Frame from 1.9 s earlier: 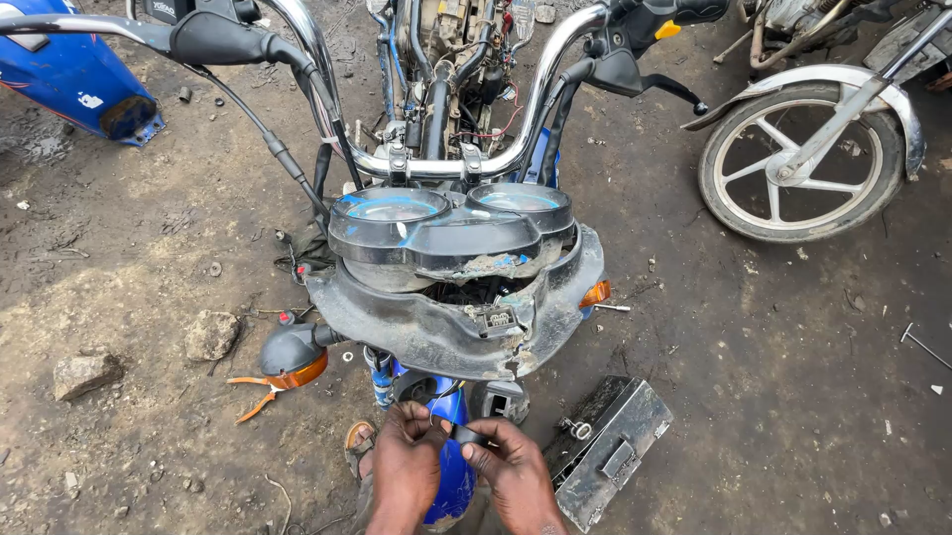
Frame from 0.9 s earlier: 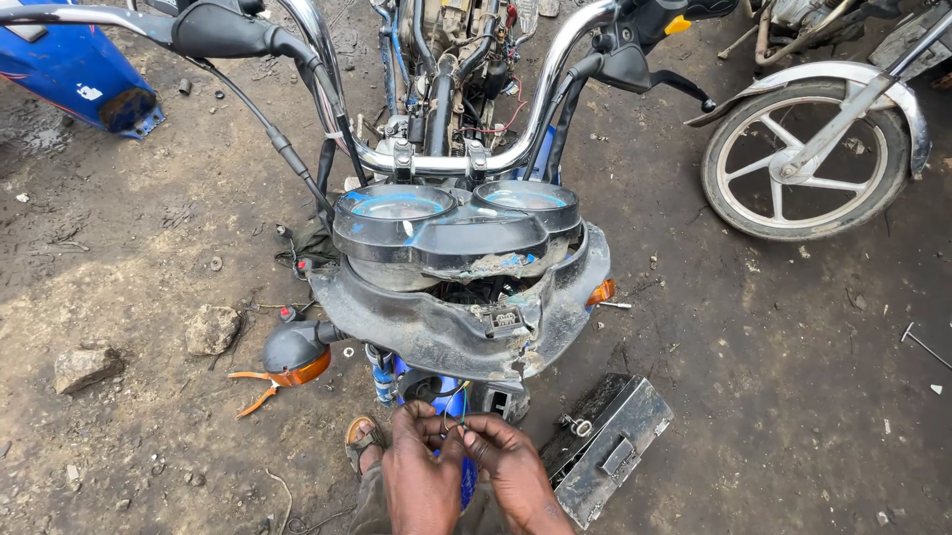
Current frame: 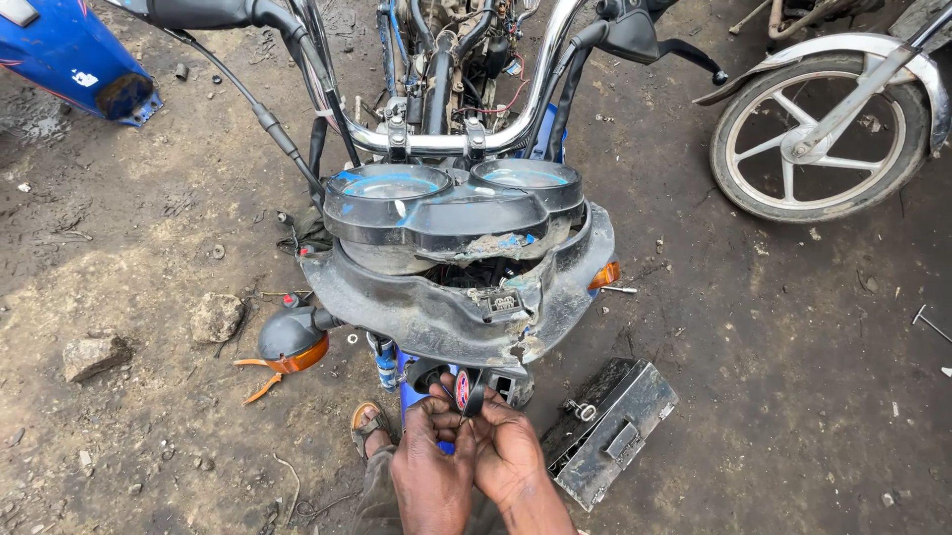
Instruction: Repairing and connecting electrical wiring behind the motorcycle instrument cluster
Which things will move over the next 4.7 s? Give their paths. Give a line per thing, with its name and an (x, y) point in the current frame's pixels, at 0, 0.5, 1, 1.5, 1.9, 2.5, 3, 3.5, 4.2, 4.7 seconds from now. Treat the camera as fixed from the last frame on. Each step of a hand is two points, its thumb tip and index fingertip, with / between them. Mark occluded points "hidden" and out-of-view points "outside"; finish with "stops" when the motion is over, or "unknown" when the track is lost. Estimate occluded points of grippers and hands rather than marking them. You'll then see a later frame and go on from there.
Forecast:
black electrical tape roll: (469, 392) (483, 405) (477, 444) (478, 455) (469, 434) (459, 408) (479, 408) (490, 456) (485, 426) (482, 406)
green, yellow and white wires: (455, 385) (468, 385) (469, 395) (468, 397) (470, 398) (473, 393) (488, 380) (484, 395) (478, 394) (488, 386)
left hand: (465, 431)/(445, 410) (461, 431)/(452, 403) (450, 424)/(430, 411) (453, 427)/(450, 405) (459, 445)/(462, 416) (463, 434)/(441, 421) (462, 429)/(451, 415) (458, 442)/(462, 420) (458, 437)/(448, 426) (473, 434)/(456, 417)
right hand: (476, 399)/(460, 385) (490, 374)/(465, 388) (484, 464)/(471, 406) (478, 462)/(469, 415) (462, 457)/(471, 431) (470, 416)/(476, 404) (500, 396)/(499, 390) (480, 428)/(487, 400) (475, 428)/(472, 413) (501, 411)/(493, 408)

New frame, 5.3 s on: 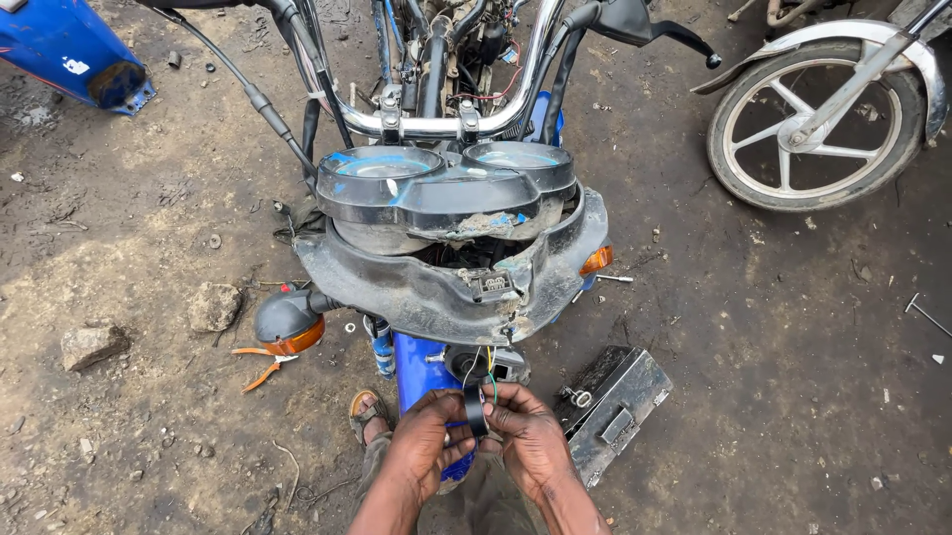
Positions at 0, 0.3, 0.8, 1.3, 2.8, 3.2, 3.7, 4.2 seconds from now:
black electrical tape roll: (476, 415) (476, 430) (456, 413) (451, 408) (463, 381) (459, 381) (454, 429) hidden
left hand: (456, 400)/(459, 394) (484, 396)/(475, 396) (473, 441)/(482, 388) (475, 430)/(471, 393) (469, 387)/(449, 376) (438, 390)/(436, 377) (445, 443)/(464, 397) (463, 433)/(457, 414)
right hand: (484, 409)/(486, 391) (483, 406)/(480, 399) (481, 407)/(483, 404) (472, 405)/(472, 406) (470, 409)/(466, 396) (466, 404)/(476, 397) stops

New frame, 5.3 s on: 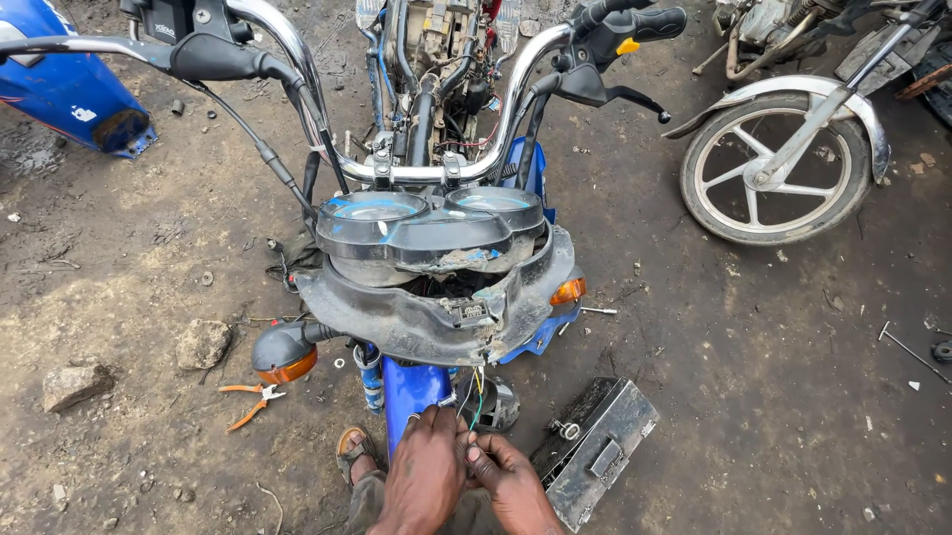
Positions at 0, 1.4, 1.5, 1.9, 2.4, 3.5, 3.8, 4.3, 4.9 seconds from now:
black electrical tape roll: hidden (463, 492) (518, 460) (513, 417) (522, 405) (544, 395) (549, 392) (495, 410) (434, 426)
green, yellow and white wires: (474, 401) (472, 384) (474, 388) (469, 388) (472, 388) (503, 374) (513, 366) (485, 355) hidden
left hand: (465, 444)/(456, 434) (458, 397)/(452, 401) (475, 409)/(468, 416) (478, 429)/(470, 412) (448, 437)/(459, 415) (480, 387)/(453, 360) (503, 371)/(480, 341) (463, 351)/(482, 345) (430, 441)/(422, 418)
right hand: (468, 453)/(465, 456) (482, 517)/(471, 498) (533, 479)/(517, 475) (530, 430)/(510, 424) (534, 394)/(521, 405) (558, 358)/(534, 379) (565, 361)/(549, 371) (512, 410)/(494, 415) (459, 421)/(452, 411)

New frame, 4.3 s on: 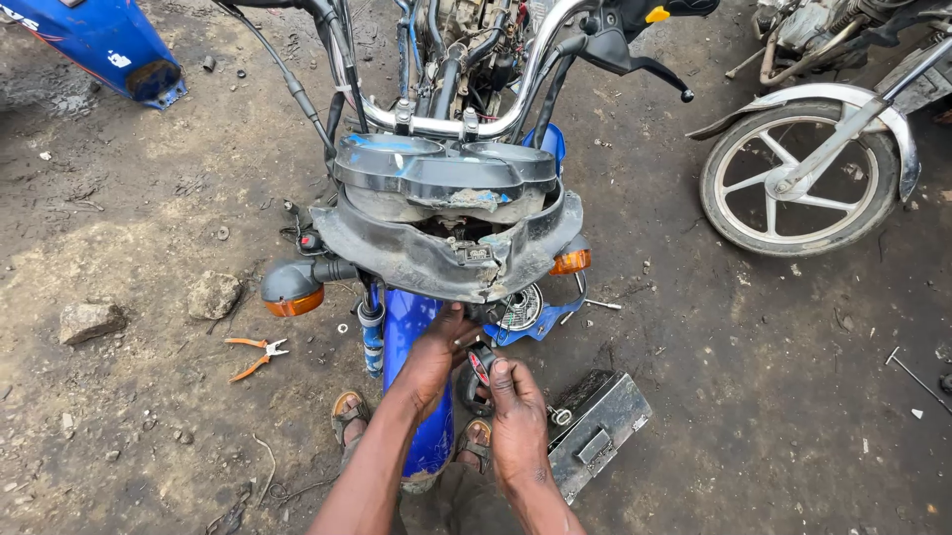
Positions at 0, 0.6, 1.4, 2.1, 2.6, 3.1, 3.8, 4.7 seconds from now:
black electrical tape roll: (483, 364) (423, 373) (405, 379) (399, 378) (403, 376) (409, 382) (410, 390) (407, 392)
left hand: (459, 304)/(478, 304) (418, 386)/(412, 364) (406, 403)/(402, 387) (403, 402)/(402, 382) (402, 400)/(404, 382) (411, 414)/(416, 386) (410, 412)/(408, 392) (409, 417)/(407, 401)
right hand: (500, 365)/(482, 369) (448, 371)/(442, 361) (428, 384)/(422, 383) (425, 384)/(418, 385) (432, 381)/(425, 375) (438, 390)/(436, 393) (445, 390)/(442, 392) (427, 396)/(427, 402)

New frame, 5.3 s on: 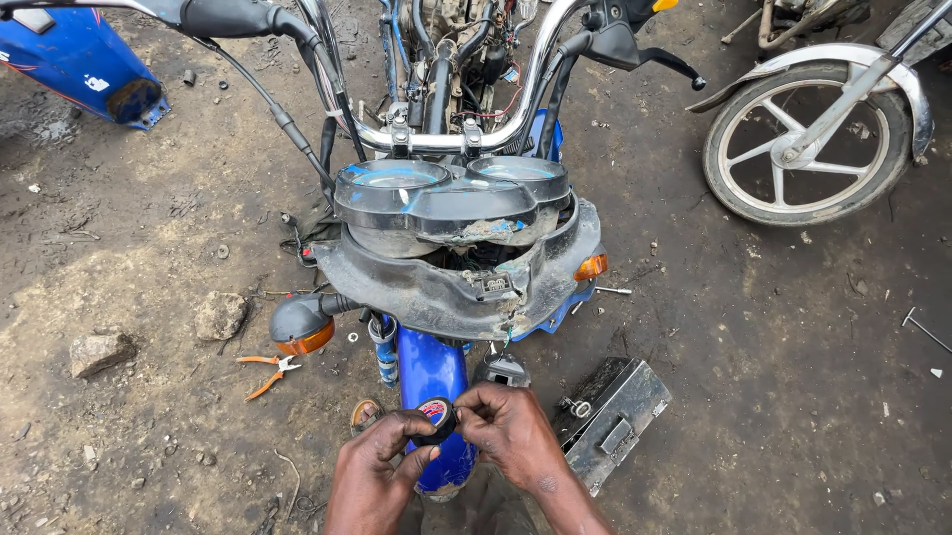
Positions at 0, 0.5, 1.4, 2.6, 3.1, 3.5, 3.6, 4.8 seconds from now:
black electrical tape roll: (433, 421) (429, 421) (433, 397) (459, 425) (443, 420) (437, 377) (465, 374) (470, 345)
left hand: (438, 447)/(434, 432) (437, 447)/(430, 430) (441, 421)/(432, 409) (423, 310)/(417, 302) (423, 298)/(410, 298) (414, 327)/(402, 312) (413, 322)/(404, 311) (407, 318)/(401, 307)
right hand: (465, 415)/(456, 424) (457, 418)/(461, 428) (435, 395)/(443, 416) (461, 414)/(476, 432) (444, 411)/(452, 427) (436, 389)/(441, 389) (471, 372)/(476, 370) (481, 346)/(481, 338)

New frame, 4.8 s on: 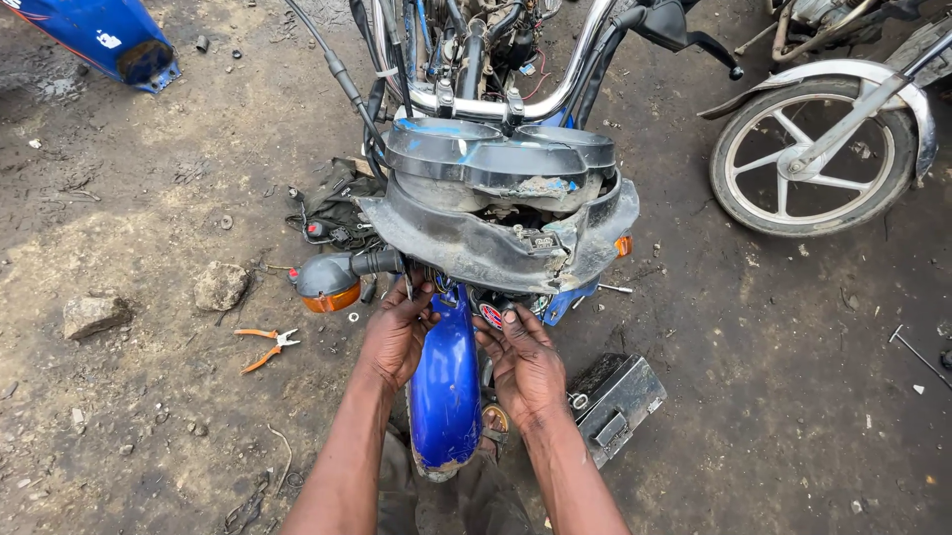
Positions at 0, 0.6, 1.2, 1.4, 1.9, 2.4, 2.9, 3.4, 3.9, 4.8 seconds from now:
black electrical tape roll: (494, 315) (482, 312) (487, 312) (485, 310) (483, 308) (460, 362) (490, 338) (459, 337) (454, 344) (452, 340)
left hand: (433, 285)/(427, 273) (462, 289)/(441, 271) (452, 310)/(442, 277) (451, 296)/(435, 277) (470, 274)/(446, 274) (453, 280)/(450, 272) (462, 258)/(454, 257) (446, 278)/(442, 282) (446, 280)/(442, 277) (447, 287)/(444, 292)
right hand: (505, 317)/(505, 309) (489, 313)/(492, 309) (498, 313)/(499, 312) (496, 313)/(496, 312) (491, 292)/(489, 309) (451, 339)/(457, 318) (491, 307)/(497, 311) (464, 300)/(470, 296) (448, 314)/(456, 288) (463, 293)/(460, 293)

